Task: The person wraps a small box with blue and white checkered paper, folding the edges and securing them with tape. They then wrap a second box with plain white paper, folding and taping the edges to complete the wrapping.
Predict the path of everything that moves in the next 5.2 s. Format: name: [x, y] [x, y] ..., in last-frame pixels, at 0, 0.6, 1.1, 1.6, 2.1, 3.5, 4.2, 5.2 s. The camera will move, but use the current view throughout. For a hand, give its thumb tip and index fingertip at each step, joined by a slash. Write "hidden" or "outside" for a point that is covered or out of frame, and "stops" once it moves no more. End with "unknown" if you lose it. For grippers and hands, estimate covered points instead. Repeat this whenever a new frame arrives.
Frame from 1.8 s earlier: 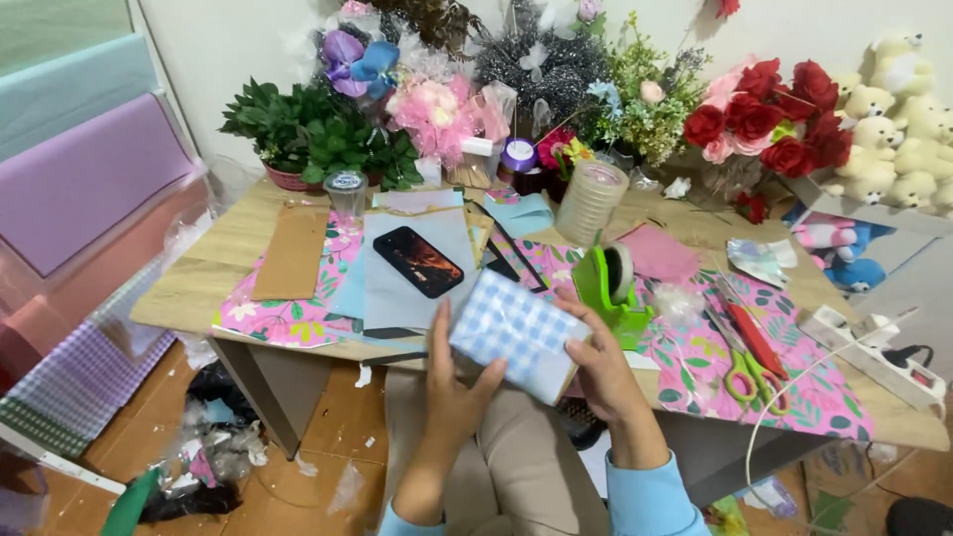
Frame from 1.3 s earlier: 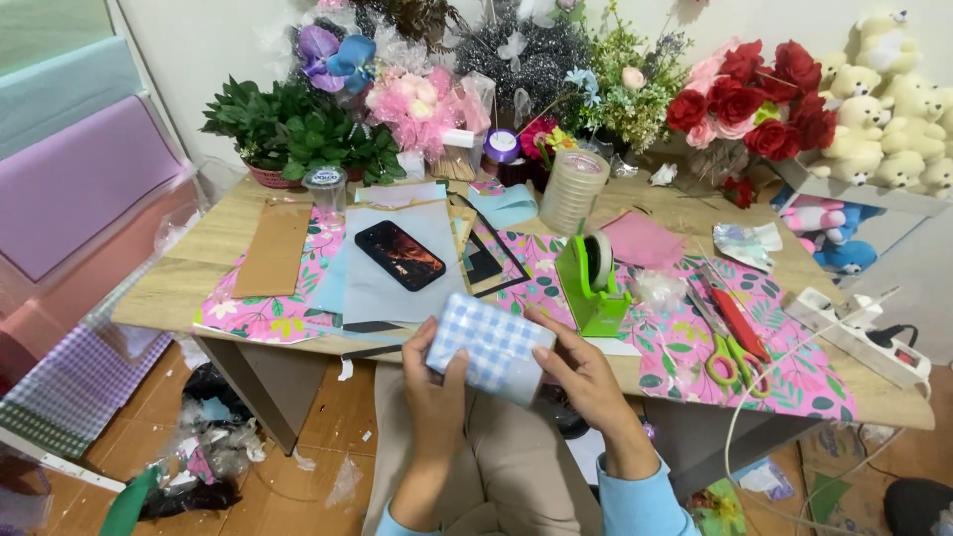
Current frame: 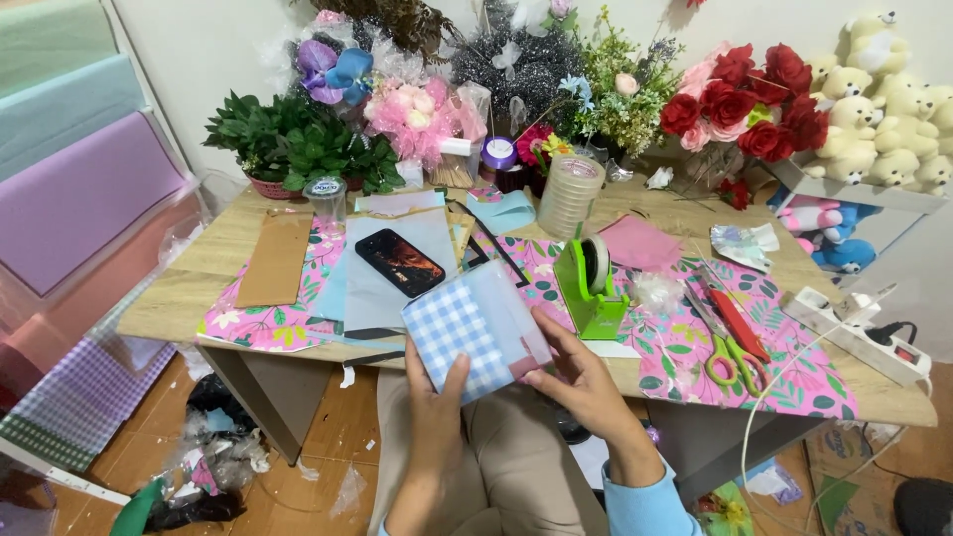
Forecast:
left hand: [464, 355]/[421, 318] [457, 355]/[404, 333] [459, 355]/[410, 340] [463, 355]/[413, 337] [469, 358]/[413, 336] [501, 344]/[453, 302] [494, 345]/[444, 306] [502, 344]/[452, 306]
right hand: [527, 376]/[536, 312] [530, 353]/[527, 307] [538, 347]/[528, 312] [540, 346]/[530, 319] [537, 347]/[533, 323] [545, 366]/[540, 360] [539, 354]/[535, 351] [541, 353]/[540, 351]

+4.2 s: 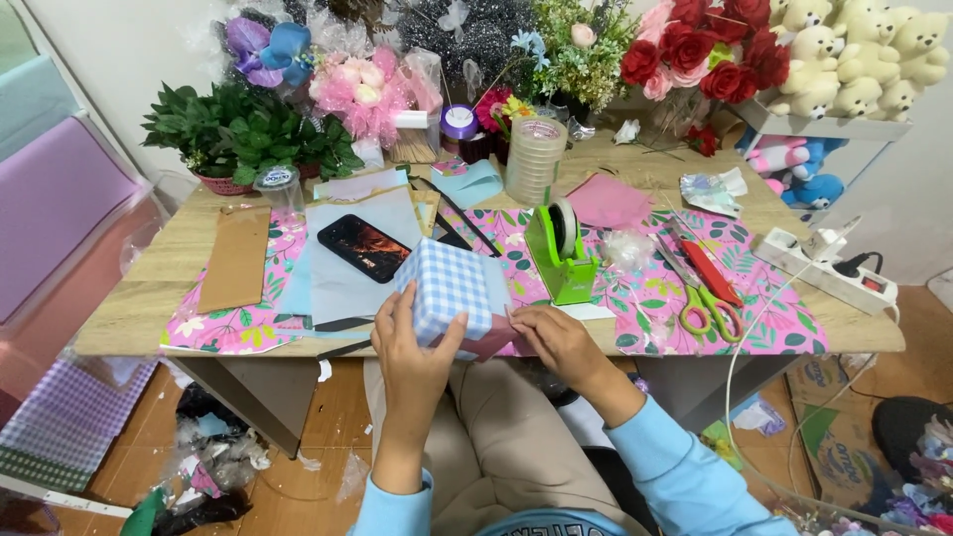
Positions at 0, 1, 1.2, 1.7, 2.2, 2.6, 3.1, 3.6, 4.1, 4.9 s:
left hand: [469, 322]/[414, 288] [476, 320]/[422, 288] [471, 318]/[418, 287] [471, 319]/[421, 284] [475, 319]/[424, 281] [472, 308]/[425, 275] [469, 303]/[425, 273] [473, 306]/[427, 272] [468, 309]/[423, 275] [448, 325]/[414, 289]

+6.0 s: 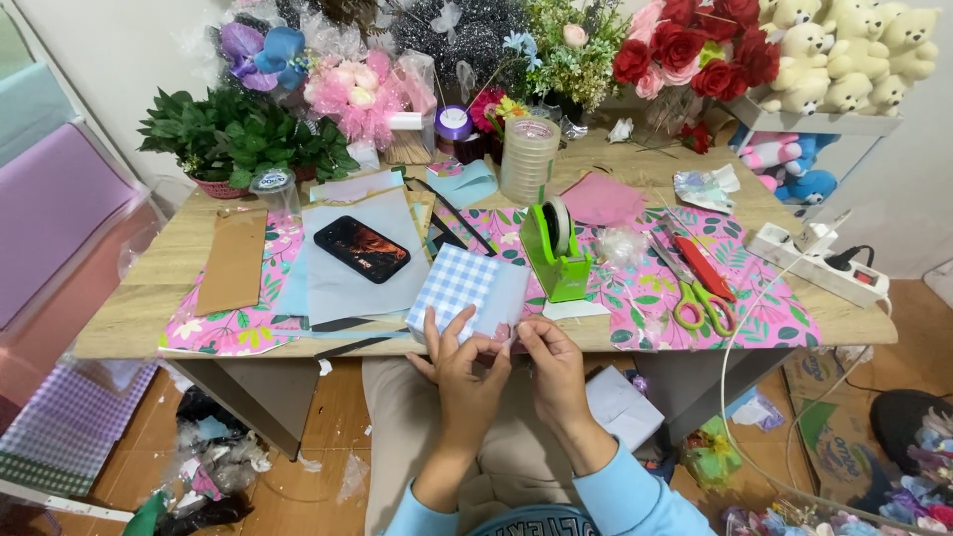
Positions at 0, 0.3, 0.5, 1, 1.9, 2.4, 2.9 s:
blue and white checkered box: [469, 299] [469, 302] [471, 304] [471, 307] [475, 308] [466, 318] [477, 320]
small piece of clear tape: [511, 339] [567, 300] [643, 241] [626, 249] hidden hidden hidden
left hand: [506, 354]/[504, 362] [503, 357]/[494, 370] [500, 368]/[491, 379] [498, 372]/[492, 383] [496, 376]/[488, 387] [473, 378]/[490, 357] [500, 384]/[488, 370]
right hand: [523, 327]/[518, 330] [578, 301]/[572, 300] [647, 244]/[648, 240] [627, 253]/[627, 249] [575, 296]/[574, 262] [511, 364]/[522, 344] [515, 373]/[516, 358]

